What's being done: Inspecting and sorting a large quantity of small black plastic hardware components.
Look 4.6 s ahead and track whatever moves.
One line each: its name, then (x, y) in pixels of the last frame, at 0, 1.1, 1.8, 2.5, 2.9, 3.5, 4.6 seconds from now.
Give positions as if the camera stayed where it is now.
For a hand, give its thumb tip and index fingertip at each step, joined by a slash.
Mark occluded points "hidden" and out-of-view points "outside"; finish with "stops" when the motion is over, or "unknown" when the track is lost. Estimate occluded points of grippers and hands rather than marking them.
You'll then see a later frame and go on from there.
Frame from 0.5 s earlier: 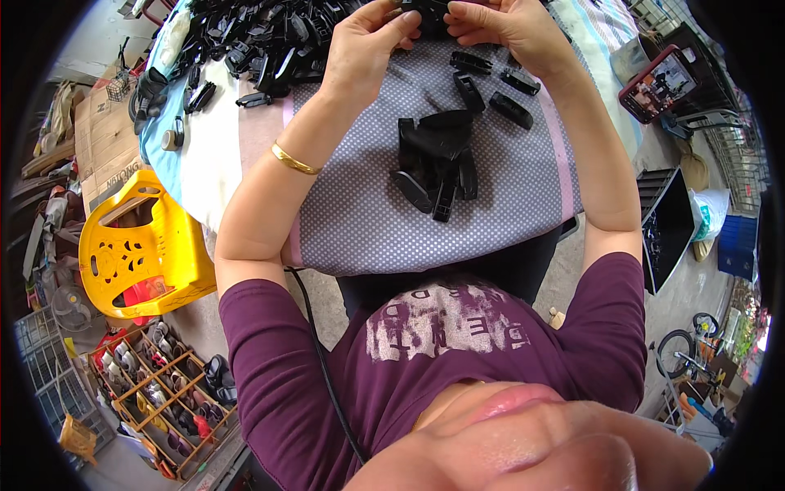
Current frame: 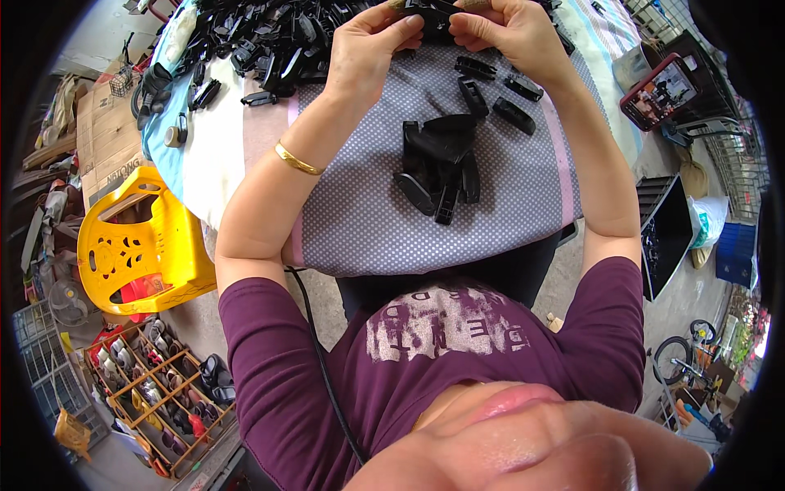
black plastic clip: (430, 16) (516, 157) stops
black plastic clip: (475, 68) (478, 70) (438, 11) (438, 13) (436, 12) (439, 21) (433, 150)
black plastic clip: (522, 87) (522, 87) (522, 87) (522, 87) hidden hidden (440, 24)
left hand: (407, 24)/(409, 7) (487, 79)/(483, 58) (410, 17)/(425, 0) (415, 24)/(413, 4) (411, 18)/outside (410, 15)/(423, 4) (416, 13)/(435, 13)
right hand: (452, 21)/(450, 14) (513, 29)/(531, 31) (462, 25)/(459, 8) (454, 38)/(451, 21) (453, 37)/(455, 15) (432, 49)/(437, 37) (464, 5)/(446, 4)

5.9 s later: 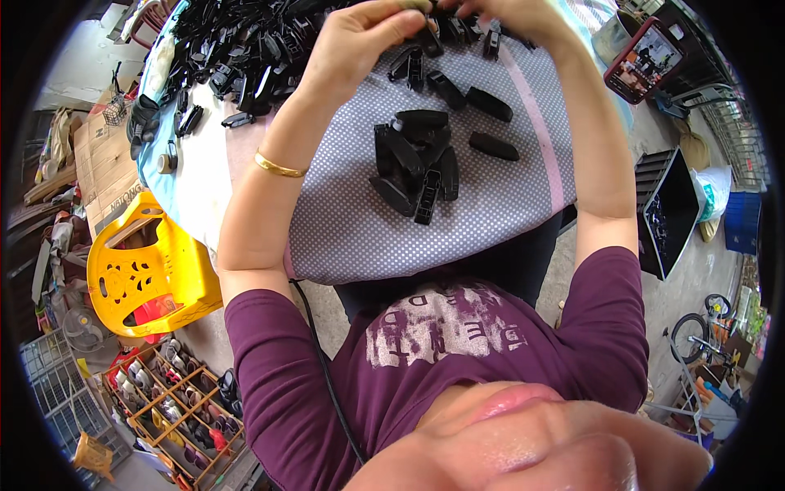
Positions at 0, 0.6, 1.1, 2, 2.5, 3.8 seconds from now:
black plastic clip: (428, 38) (426, 59) (410, 15) (409, 8) (407, 15) (464, 129)
black plastic clip: (416, 70) (427, 98) (421, 97) stops
left hand: (421, 23)/(428, 4) (427, 81)/(418, 48) (394, 14)/(403, 8) (389, 4)/outside (378, 12)/outside (394, 27)/(385, 11)
right hand: outside outside (424, 14)/(412, 1) (406, 21)/outside (409, 48)/(401, 36) outside

